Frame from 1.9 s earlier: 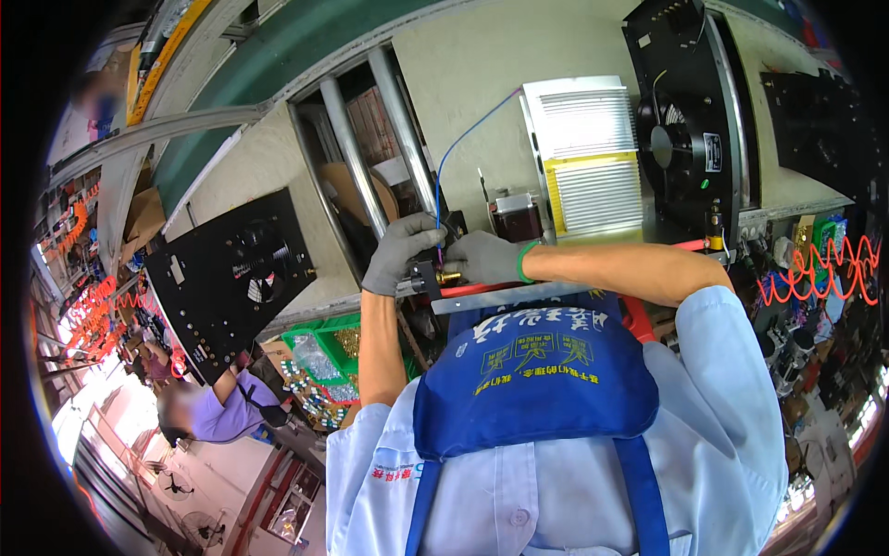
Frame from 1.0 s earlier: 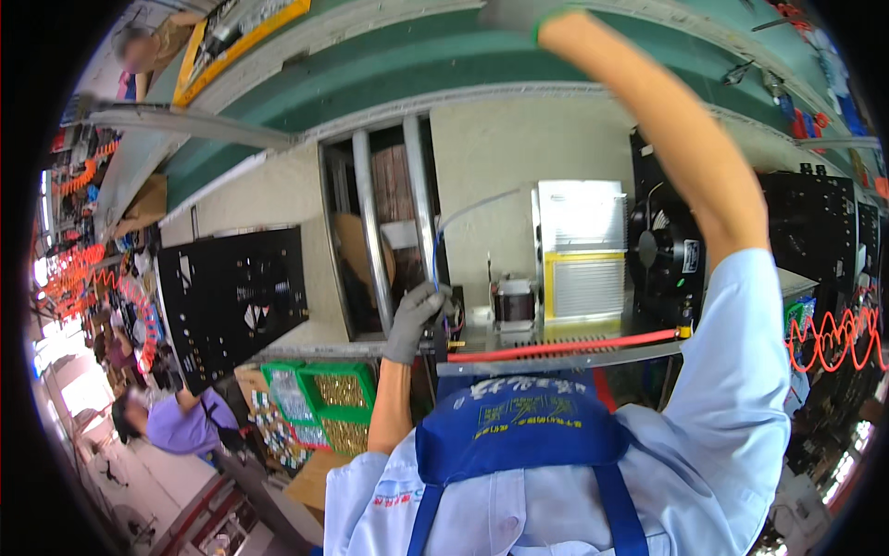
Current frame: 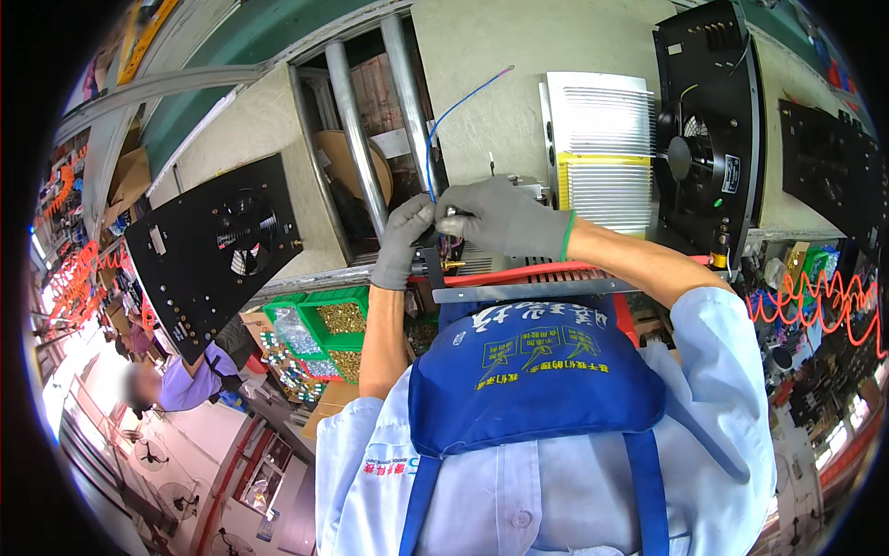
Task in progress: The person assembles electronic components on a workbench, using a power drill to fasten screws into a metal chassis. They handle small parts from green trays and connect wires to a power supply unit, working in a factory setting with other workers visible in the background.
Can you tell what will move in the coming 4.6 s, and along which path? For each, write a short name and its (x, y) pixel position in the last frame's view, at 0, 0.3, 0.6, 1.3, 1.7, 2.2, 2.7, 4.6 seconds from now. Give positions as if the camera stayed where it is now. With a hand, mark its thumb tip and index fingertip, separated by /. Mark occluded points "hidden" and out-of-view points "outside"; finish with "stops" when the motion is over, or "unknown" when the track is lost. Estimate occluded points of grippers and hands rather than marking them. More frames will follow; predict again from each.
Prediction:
small silver wrench: (450, 215) (443, 217) (465, 222) (442, 231) (441, 216) (437, 209) (451, 194) (449, 191)
right hand: (442, 229)/(443, 214) (437, 227)/(438, 218) (468, 193)/(466, 213) (440, 240)/(446, 231) (434, 230)/(446, 220) (433, 211)/(449, 209) (448, 194)/(458, 205) (445, 194)/(451, 199)

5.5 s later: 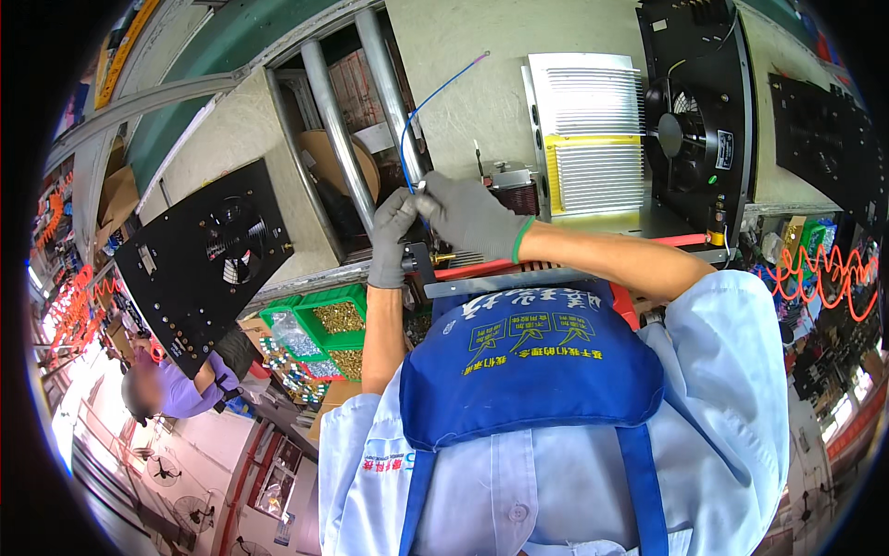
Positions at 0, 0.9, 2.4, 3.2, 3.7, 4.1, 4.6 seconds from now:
blue wire: (411, 117) (410, 115) (410, 115) (412, 116) (423, 132) (420, 132) (427, 135)
small silver wrench: (422, 192) (427, 185) (417, 197) (419, 198) (451, 201) (422, 197) (443, 204)
left hand: (410, 200)/(424, 201) (413, 198)/(424, 205) (409, 198)/(417, 204) (408, 198)/(420, 209) (416, 201)/(423, 222) (411, 201)/(425, 209) (416, 201)/(423, 223)
right hand: (421, 200)/(426, 196) (422, 194)/(432, 195) (415, 209)/(427, 200) (413, 214)/(426, 201) (452, 176)/(452, 195) (418, 208)/(439, 207) (440, 185)/(440, 203)

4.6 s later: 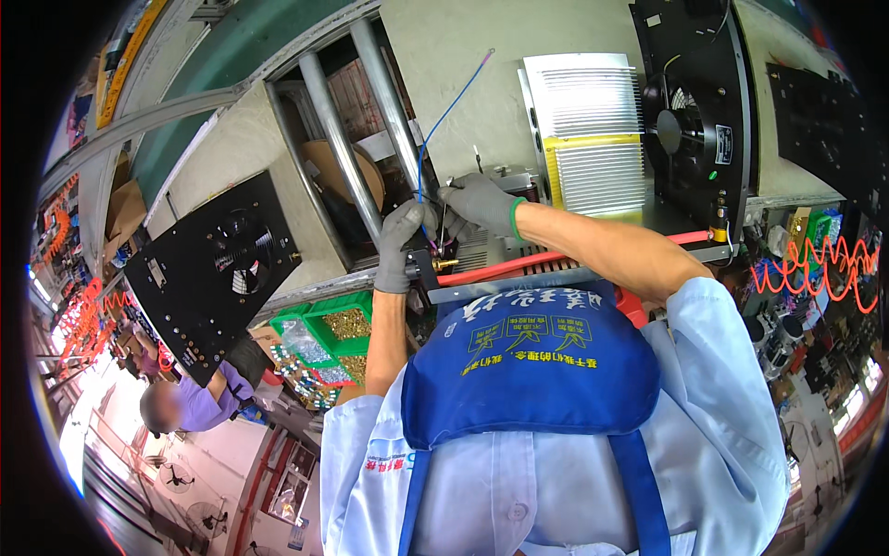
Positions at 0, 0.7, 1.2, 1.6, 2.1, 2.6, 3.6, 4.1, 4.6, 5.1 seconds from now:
blue wire: (425, 142) (423, 135) (432, 145) (434, 142) (443, 132) (428, 127) (446, 173) (444, 121) (450, 119) (404, 153)
small silver wrench: (444, 208) (420, 207) (422, 201) (426, 195) (432, 191) hidden hidden hidden hidden hidden
small metal bolt: hidden hidden hidden hidden hidden hidden (580, 157) (597, 220) (597, 224) (593, 232)
beige pallet board: (525, 100) (525, 100) (525, 100) (525, 100) (525, 100) (525, 100) (525, 100) (527, 107) (532, 99) (547, 107)
left hand: (417, 207)/(426, 228) (410, 212)/(421, 203) (420, 215)/(429, 210) (421, 212)/(432, 206) (428, 203)/(432, 212) (425, 192)/(424, 168) (397, 170)/(397, 169) (414, 123)/(417, 114) (430, 124)/(431, 123) (432, 124)/(429, 122)
right hand: (441, 190)/(442, 207) (415, 224)/(428, 216) (418, 212)/(435, 210) (424, 204)/(440, 207) (426, 195)/(439, 198) unknown

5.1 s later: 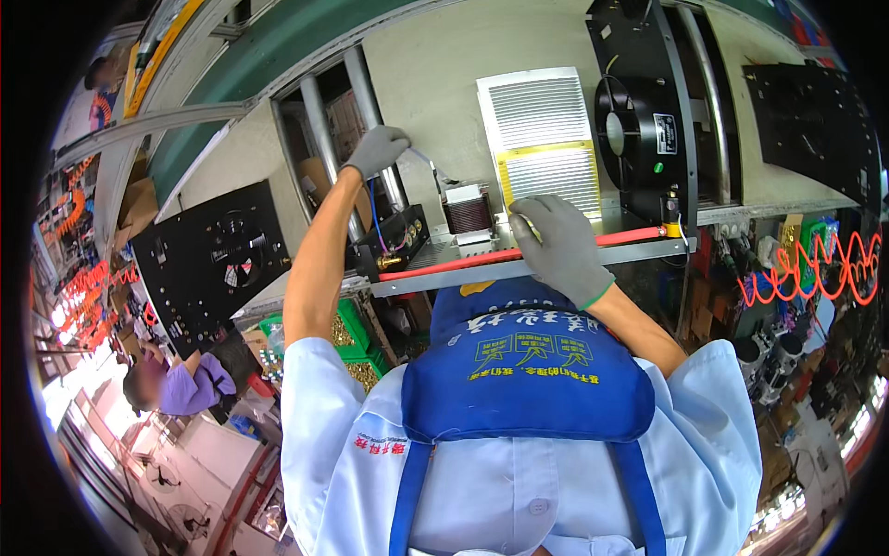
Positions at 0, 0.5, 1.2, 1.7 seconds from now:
blue wire: (382, 170) (404, 162) (413, 152) (411, 150)
small metal bolt: (532, 229) (545, 221) (572, 229) (606, 330)
left hand: (406, 143)/(406, 143) (405, 187)/(394, 204) (416, 146)/(429, 148) (434, 155)/(433, 157)
right hand: (519, 221)/(517, 210) (529, 207)/(530, 199) (560, 208)/(562, 199) (606, 318)/(612, 308)

